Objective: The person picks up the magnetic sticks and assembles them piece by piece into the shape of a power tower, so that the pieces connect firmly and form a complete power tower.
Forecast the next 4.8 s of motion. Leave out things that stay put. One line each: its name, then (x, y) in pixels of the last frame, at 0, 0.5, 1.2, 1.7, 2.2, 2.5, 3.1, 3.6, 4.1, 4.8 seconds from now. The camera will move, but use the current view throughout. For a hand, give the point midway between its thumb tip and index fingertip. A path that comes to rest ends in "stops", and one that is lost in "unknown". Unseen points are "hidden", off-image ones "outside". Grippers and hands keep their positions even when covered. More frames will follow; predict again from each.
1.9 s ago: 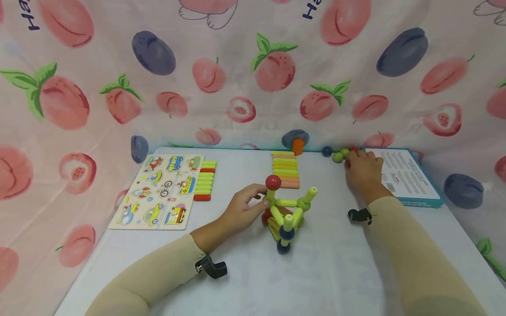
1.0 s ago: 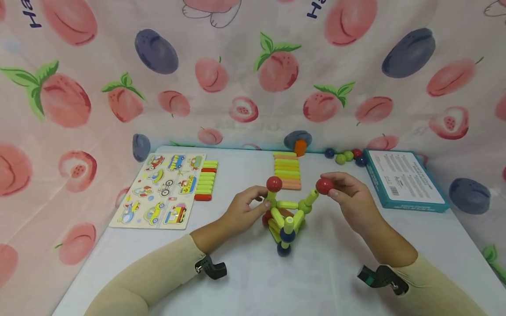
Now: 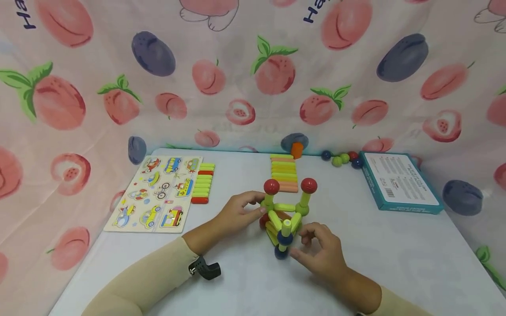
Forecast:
red magnetic ball: (309, 185) (283, 168) (272, 174) (272, 174) (272, 174) (272, 174) (272, 174) (271, 177) (270, 186) (269, 188)
green magnetic ball: (337, 162) (337, 162) (337, 162) (335, 162) (333, 163) (319, 163) (312, 184) (311, 182) (309, 186) (309, 194)
left hand: (269, 203) (264, 213) (262, 195) (272, 187) (272, 187) (272, 187) (272, 188) (269, 195) (268, 205) (267, 210)
right hand: (295, 238) (305, 217) (331, 174) (335, 162) (332, 163) (317, 162) (315, 181) (308, 201) (305, 202) (288, 189)

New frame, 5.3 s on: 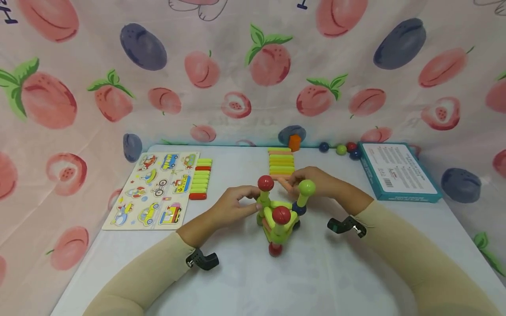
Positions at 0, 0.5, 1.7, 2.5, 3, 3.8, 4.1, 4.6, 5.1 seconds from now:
red magnetic ball: (266, 183) (266, 183) (264, 185) (276, 213) (276, 213) (276, 213) (276, 213) (275, 212) (306, 213)
green magnetic ball: (307, 187) (307, 187) (306, 180) (283, 176) (283, 176) (283, 176) (283, 176) (286, 176) (264, 191)
long pink magnetic stick: (285, 184) (286, 188) (283, 193) (277, 201) (277, 201) (277, 201) (277, 201) (278, 201) (283, 213)
long pink magnetic stick: (278, 176) (278, 176) (278, 176) (278, 176) (292, 183) (305, 190) (300, 200) (299, 199) (282, 195)
left hand: (265, 201) (265, 195) (263, 203) (266, 198) (279, 192) (280, 191) (282, 192) (279, 195) (264, 213)
right hand: (291, 191) (285, 191) (300, 199) (286, 178) (296, 188) (302, 198) (298, 201) (307, 217) (294, 194)

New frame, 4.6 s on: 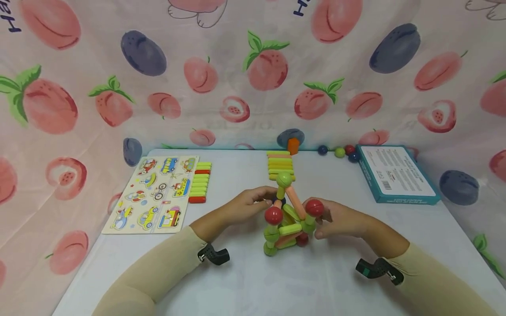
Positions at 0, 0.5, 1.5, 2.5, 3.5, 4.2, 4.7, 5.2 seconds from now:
red magnetic ball: (274, 215) (304, 215) (312, 203) (312, 203) (312, 203) (312, 204) (307, 179) (305, 181)
green magnetic ball: (284, 179) (262, 194) (268, 213) (268, 213) (268, 213) (268, 216) (289, 213) (291, 216)
long pink magnetic stick: (277, 204) (281, 215) (291, 217) (291, 217) (291, 217) (290, 219) (299, 198) (299, 199)
long pink magnetic stick: (296, 202) (280, 198) (273, 202) (273, 202) (273, 202) (272, 204) (273, 206) (274, 209)
long yellow magnetic stick: (274, 177) (274, 177) (289, 179) (301, 188) (293, 197) (289, 198) (284, 191) (282, 193)
left hand: (277, 197) (262, 216) (275, 188) (277, 193) (277, 192) (274, 193) (265, 197) (263, 198)
right hand: (305, 220) (293, 196) (287, 183) (301, 198) (292, 199) (304, 219) (300, 198) (300, 193)

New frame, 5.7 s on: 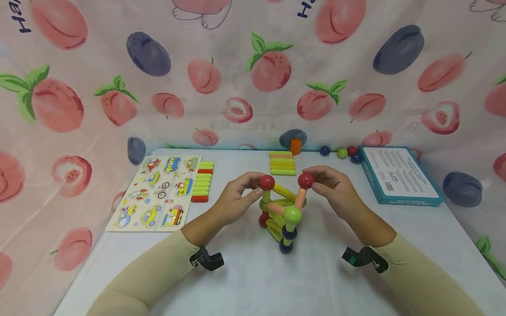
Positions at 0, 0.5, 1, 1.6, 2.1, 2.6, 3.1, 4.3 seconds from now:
magnetic stick-and-ball tower: (283, 216) (282, 216) (283, 216) (285, 215) (294, 219) (294, 219) (296, 219) (286, 207)
red magnetic ball: (306, 181) (305, 181) (305, 181) (305, 177) (297, 176) (296, 177) (294, 175) (269, 181)
green magnetic ball: (293, 215) (293, 215) (293, 215) (298, 213) (323, 209) (325, 208) (325, 204) (302, 166)
long pink magnetic stick: (276, 208) (276, 208) (276, 208) (279, 208) (298, 216) (299, 217) (302, 214) (302, 183)
short red magnetic stick: (200, 198) (200, 198) (199, 199) (249, 189) (259, 205) (279, 184) (285, 189) (287, 190)
left hand: (268, 183) (218, 193) (199, 200) (250, 196) (259, 208) (279, 189) (286, 192) (270, 201)
right hand: (307, 177) (309, 218) (293, 234) (295, 230) (315, 223) (317, 222) (318, 216) (297, 183)

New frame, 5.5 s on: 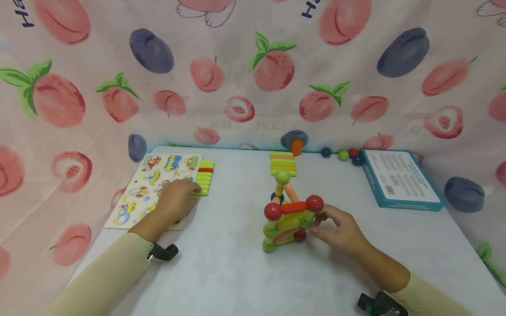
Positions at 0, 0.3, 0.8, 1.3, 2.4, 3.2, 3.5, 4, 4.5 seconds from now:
red magnetic ball: (273, 212) (273, 212) (273, 212) (273, 212) (286, 214) (321, 209) stops
green magnetic ball: (282, 176) (282, 176) (282, 176) (282, 176) (271, 180) (279, 218) (282, 223) stops
long pink magnetic stick: (276, 201) (276, 201) (276, 201) hidden (274, 208) (297, 225) stops
long pink magnetic stick: (291, 193) (291, 193) (291, 193) (291, 193) (288, 194) hidden hidden (279, 210) (279, 210)
long yellow magnetic stick: (290, 219) (290, 219) (290, 219) (290, 219) hidden (295, 200) stops
short red magnetic stick: (294, 207) (294, 207) (294, 207) (294, 207) (300, 201) (305, 195) stops
short lime-green magnetic stick: (202, 192) (201, 195) (254, 191) (277, 191) (279, 196) (300, 213) stops
short lime-green magnetic stick: (203, 187) (203, 187) (203, 187) (203, 187) (203, 187) (203, 187) (203, 187) (204, 188) (231, 187)
left hand: (201, 194) (202, 194) (255, 191) (277, 193) (270, 198) (276, 236) (274, 235) (205, 189) (234, 190)
right hand: (311, 218) (309, 221) (309, 221) (310, 221) (307, 209) (283, 202) (283, 203) (319, 213) (312, 221)

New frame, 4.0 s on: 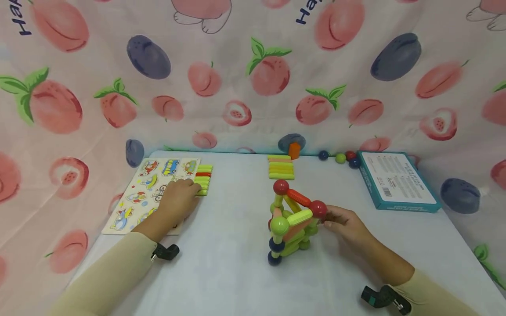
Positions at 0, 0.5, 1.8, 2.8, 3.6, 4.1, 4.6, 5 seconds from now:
red magnetic ball: (318, 209) (318, 209) (318, 209) (309, 197) stops
green magnetic ball: (279, 226) (279, 226) (279, 226) (290, 230) stops
long pink magnetic stick: (277, 213) (277, 213) hidden (273, 221) stops
short red magnetic stick: (299, 197) (299, 197) (299, 197) (287, 196) stops
short lime-green magnetic stick: (202, 192) (229, 191) (280, 207) (277, 211) stops
short lime-green magnetic stick: (203, 186) (203, 186) (203, 186) (203, 186) (249, 175) (273, 184) (270, 182) (268, 182)
left hand: (203, 193) (232, 194) (276, 188) (252, 193) (248, 178) (272, 182) (270, 182) (266, 192)
right hand: (317, 215) (310, 224) (310, 223) (303, 216) (303, 216) (304, 217) (308, 214) (295, 236)

